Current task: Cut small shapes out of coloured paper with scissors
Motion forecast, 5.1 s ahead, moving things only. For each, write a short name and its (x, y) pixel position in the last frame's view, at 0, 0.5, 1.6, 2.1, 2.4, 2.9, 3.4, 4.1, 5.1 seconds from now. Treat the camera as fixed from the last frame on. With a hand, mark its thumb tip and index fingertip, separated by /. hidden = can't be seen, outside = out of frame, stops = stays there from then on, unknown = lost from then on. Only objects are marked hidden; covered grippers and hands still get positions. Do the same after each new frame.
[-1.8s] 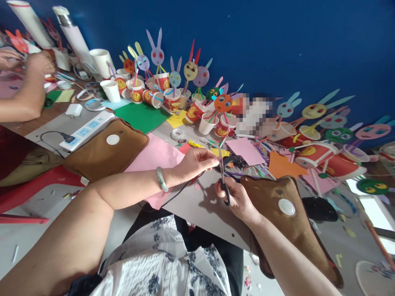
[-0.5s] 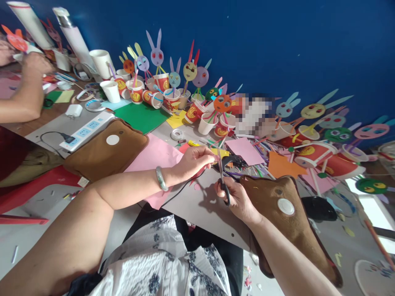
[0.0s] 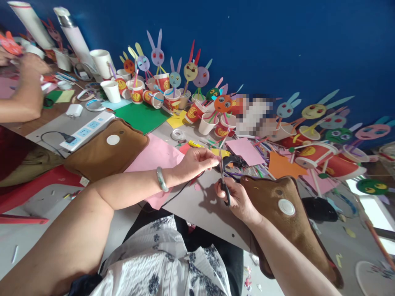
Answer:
left hand: (220, 160)/(214, 164) (221, 161)/(213, 164) (218, 159)/(212, 162) (214, 155)/(214, 159) (216, 160)/(213, 165) (191, 194)/(190, 189) (187, 188)/(188, 183) (186, 186)/(189, 179) (197, 186)/(194, 180)
right hand: (218, 192)/(220, 196) (218, 190)/(219, 195) (218, 190)/(220, 195) (226, 185)/(223, 191) (225, 187)/(222, 192) (215, 182)/(221, 189) stops

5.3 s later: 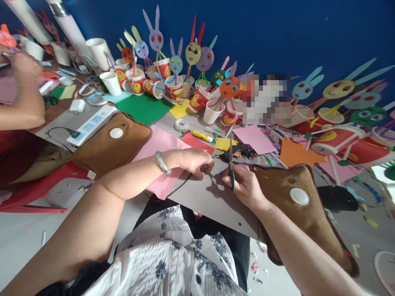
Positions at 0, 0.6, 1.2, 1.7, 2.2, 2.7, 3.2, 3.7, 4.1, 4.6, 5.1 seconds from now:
black-handled scissors: (231, 163) (234, 162) (239, 160) (245, 159) (236, 162) (232, 163) stops
small pink paper piece: (206, 173) (215, 177) (225, 168) (226, 167) (230, 148) stops
left hand: (201, 177)/(204, 175) (214, 180)/(210, 177) (224, 173)/(222, 168) (229, 172)/(222, 170) (233, 147)/(223, 151) (232, 149)/(224, 154) (230, 149)/(225, 154) (230, 149)/(225, 154) (231, 149)/(224, 154) (230, 148)/(222, 153) (227, 149)/(220, 152)
right hand: (220, 174)/(227, 181) (221, 172)/(227, 179) (222, 172)/(225, 172) (226, 168)/(229, 171) (227, 176)/(225, 176) (227, 179)/(225, 181) (227, 179)/(226, 183) stops

